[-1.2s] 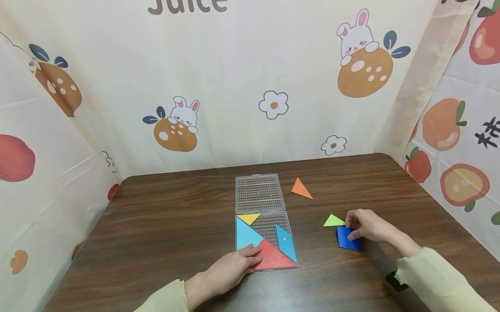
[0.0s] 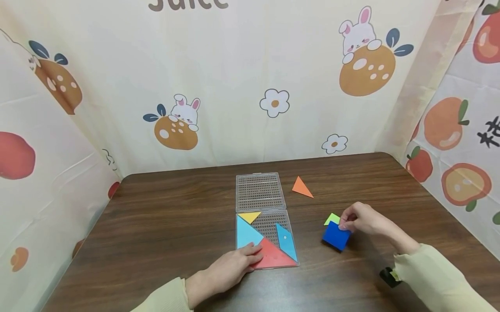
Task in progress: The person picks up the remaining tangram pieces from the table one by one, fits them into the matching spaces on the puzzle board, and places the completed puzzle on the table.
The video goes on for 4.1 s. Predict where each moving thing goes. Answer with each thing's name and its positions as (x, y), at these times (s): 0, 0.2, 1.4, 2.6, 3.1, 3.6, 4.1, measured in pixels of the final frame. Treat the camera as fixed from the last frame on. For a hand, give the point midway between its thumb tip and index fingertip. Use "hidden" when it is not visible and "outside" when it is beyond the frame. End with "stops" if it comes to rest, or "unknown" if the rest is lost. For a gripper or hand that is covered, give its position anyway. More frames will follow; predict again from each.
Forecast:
dark blue square tangram piece: (337, 236) (330, 233) (290, 223) (266, 222) stops
right hand: (342, 230) (336, 228) (296, 217) (271, 217) (269, 218) stops

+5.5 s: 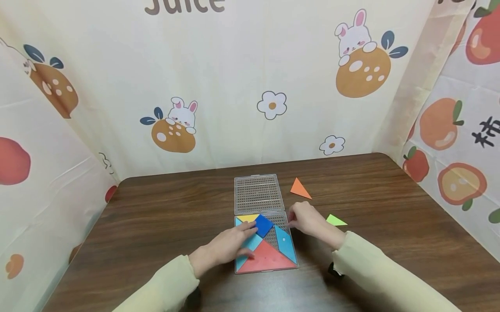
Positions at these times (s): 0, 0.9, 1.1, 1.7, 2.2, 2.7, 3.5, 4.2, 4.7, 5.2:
small lime green triangle tangram piece: (334, 221) (331, 221) (331, 221) (330, 221) (324, 219) (316, 221) (310, 226) stops
right hand: (290, 225) (332, 224) (335, 224) (329, 233) (324, 229) (318, 229) (313, 232) (318, 222) stops

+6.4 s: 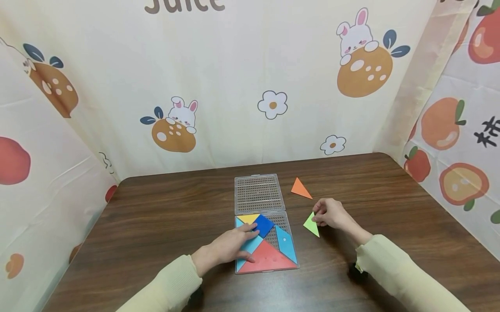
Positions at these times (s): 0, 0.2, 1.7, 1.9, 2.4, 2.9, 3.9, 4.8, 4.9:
small lime green triangle tangram piece: (312, 224) (310, 225) (283, 229) (280, 230) (274, 233) (271, 235) stops
right hand: (315, 218) (314, 218) (286, 221) (282, 222) (276, 225) (274, 227) (275, 230) (279, 224) (283, 220)

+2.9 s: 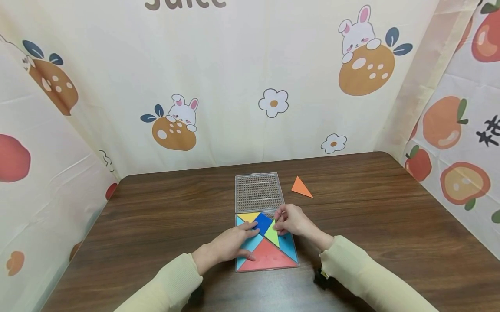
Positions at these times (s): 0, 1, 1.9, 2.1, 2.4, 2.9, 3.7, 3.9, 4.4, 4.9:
left hand: (258, 247) (258, 247) (258, 248) (258, 247) (260, 249) (267, 252) (269, 255) unknown
right hand: (275, 226) (275, 229) (279, 222) (284, 218) (294, 209) (307, 199) (310, 191) (307, 194) (309, 197) (309, 201)

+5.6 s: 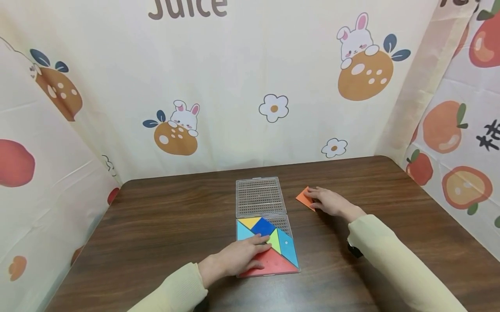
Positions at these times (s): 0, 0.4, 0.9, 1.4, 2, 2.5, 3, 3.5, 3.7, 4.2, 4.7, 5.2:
orange triangle tangram piece: (306, 198) (307, 201) (308, 205) (308, 206) (309, 208) (307, 213) (308, 212) (308, 212) (308, 213) (309, 213) (313, 213) (315, 214)
right hand: (309, 201) (310, 203) (311, 207) (312, 209) (312, 216) (312, 220) (311, 212) (310, 211) (310, 212) (312, 214) (316, 212) (320, 212)

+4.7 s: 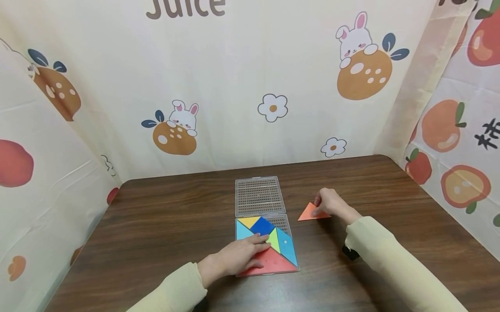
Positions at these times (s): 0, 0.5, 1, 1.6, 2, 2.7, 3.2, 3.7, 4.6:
orange triangle tangram piece: (312, 212) (314, 214) (314, 213) (309, 217) (298, 218) (284, 219) (280, 219) stops
right hand: (316, 212) (320, 211) (322, 211) (315, 215) (305, 217) (290, 218) (287, 219) stops

